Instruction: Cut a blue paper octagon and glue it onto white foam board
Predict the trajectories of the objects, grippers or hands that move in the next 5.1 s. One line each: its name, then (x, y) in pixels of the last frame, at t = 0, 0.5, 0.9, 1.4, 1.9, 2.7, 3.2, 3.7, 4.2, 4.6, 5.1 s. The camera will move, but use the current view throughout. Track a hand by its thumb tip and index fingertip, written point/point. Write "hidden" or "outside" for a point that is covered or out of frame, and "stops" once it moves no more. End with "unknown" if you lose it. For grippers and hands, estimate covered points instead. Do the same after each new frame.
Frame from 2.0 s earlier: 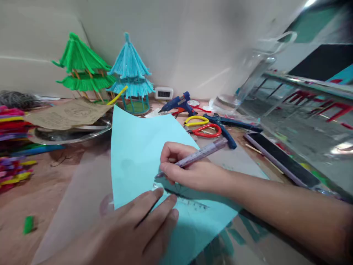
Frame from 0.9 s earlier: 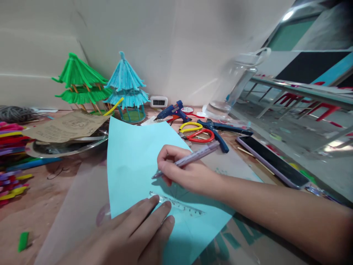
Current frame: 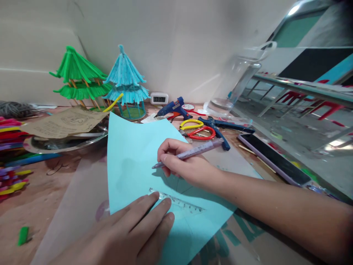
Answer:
purple pen: (188, 154) (185, 169) (184, 166) (184, 165) (186, 168) (186, 167) (186, 160) (187, 156) stops
left hand: (146, 241)/(165, 222) (148, 234)/(168, 221) (156, 237)/(176, 213) (155, 241)/(169, 223) (156, 237)/(169, 221) (154, 235)/(169, 221) (142, 236)/(166, 223) unknown
right hand: (158, 158)/(161, 162) (149, 179)/(161, 174) (154, 177)/(166, 177) (147, 176)/(160, 177) (151, 178)/(165, 178) (151, 178)/(165, 179) (154, 169)/(167, 170) (154, 169)/(168, 168) (153, 170)/(167, 168) stops

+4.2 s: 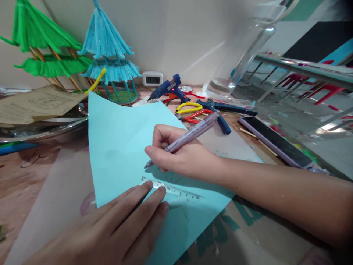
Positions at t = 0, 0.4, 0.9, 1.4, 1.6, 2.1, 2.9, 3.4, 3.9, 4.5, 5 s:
purple pen: (183, 140) (182, 141) (182, 141) (181, 151) stops
left hand: (146, 228)/(160, 210) (139, 228)/(159, 211) (140, 226)/(160, 209) (144, 225)/(162, 212) (144, 220)/(164, 208) (150, 228)/(166, 211) (149, 225)/(166, 206) (148, 225)/(165, 208) (146, 225)/(165, 209) (145, 229)/(165, 212) (148, 226)/(166, 210)
right hand: (144, 158)/(160, 154) (144, 159)/(160, 154) (143, 160)/(159, 155) (143, 165)/(160, 164) stops

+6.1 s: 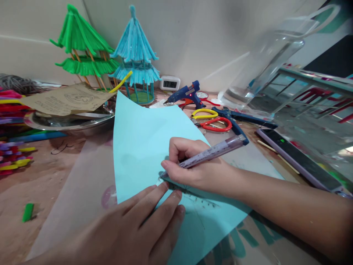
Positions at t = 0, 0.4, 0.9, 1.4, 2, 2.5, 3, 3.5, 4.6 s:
purple pen: (204, 156) (206, 155) (209, 161) (209, 147) (206, 156) (208, 159) (210, 143) (229, 153) (225, 166)
left hand: (164, 228)/(177, 215) (163, 230)/(178, 216) (154, 226)/(174, 214) (154, 225)/(172, 216) (158, 228)/(175, 216) (161, 229)/(174, 216) (153, 231)/(178, 215) (154, 232)/(180, 208) (155, 230)/(179, 218)
right hand: (161, 167)/(178, 168) (164, 166)/(180, 168) (169, 168)/(186, 171) (172, 159)/(186, 163) (168, 165)/(191, 171) (169, 168)/(192, 174) (173, 155)/(194, 164) (181, 167)/(195, 168) (179, 184)/(196, 182)

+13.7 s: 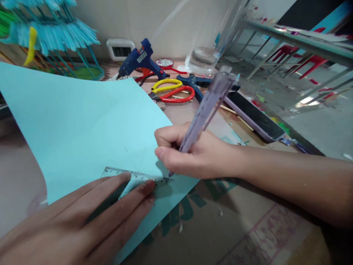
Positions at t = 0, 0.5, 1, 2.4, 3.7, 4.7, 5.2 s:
purple pen: (200, 120) (211, 127) (149, 128) (149, 100) (189, 127) (179, 120) hidden
small clear ruler: hidden (143, 175) (141, 175) (131, 190) hidden (96, 191) hidden
light blue paper sheet: (105, 151) (105, 151) (105, 151) (105, 151) (105, 151) (118, 177) hidden
right hand: (157, 154)/(183, 156) (149, 149)/(166, 154) (94, 154)/(111, 154) (109, 102)/(125, 113) (140, 128)/(154, 142) (163, 113)/(170, 100) unknown

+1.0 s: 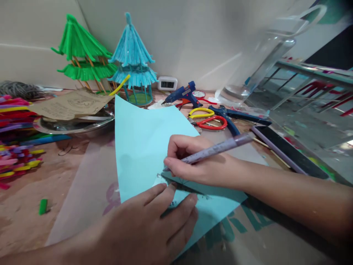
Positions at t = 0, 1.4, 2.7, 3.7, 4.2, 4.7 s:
purple pen: (210, 152) (203, 130) (237, 157) (225, 148) hidden hidden
small clear ruler: (183, 188) (175, 200) hidden (155, 193) (81, 83) (160, 156)
light blue paper sheet: (165, 169) (165, 169) (165, 169) (176, 177) outside (283, 224)
left hand: (179, 231)/(194, 215) (169, 229)/(172, 206) unknown
right hand: (164, 163)/(176, 166) (173, 127)/(182, 136) (197, 150)/(201, 162) (212, 141)/(220, 132) unknown

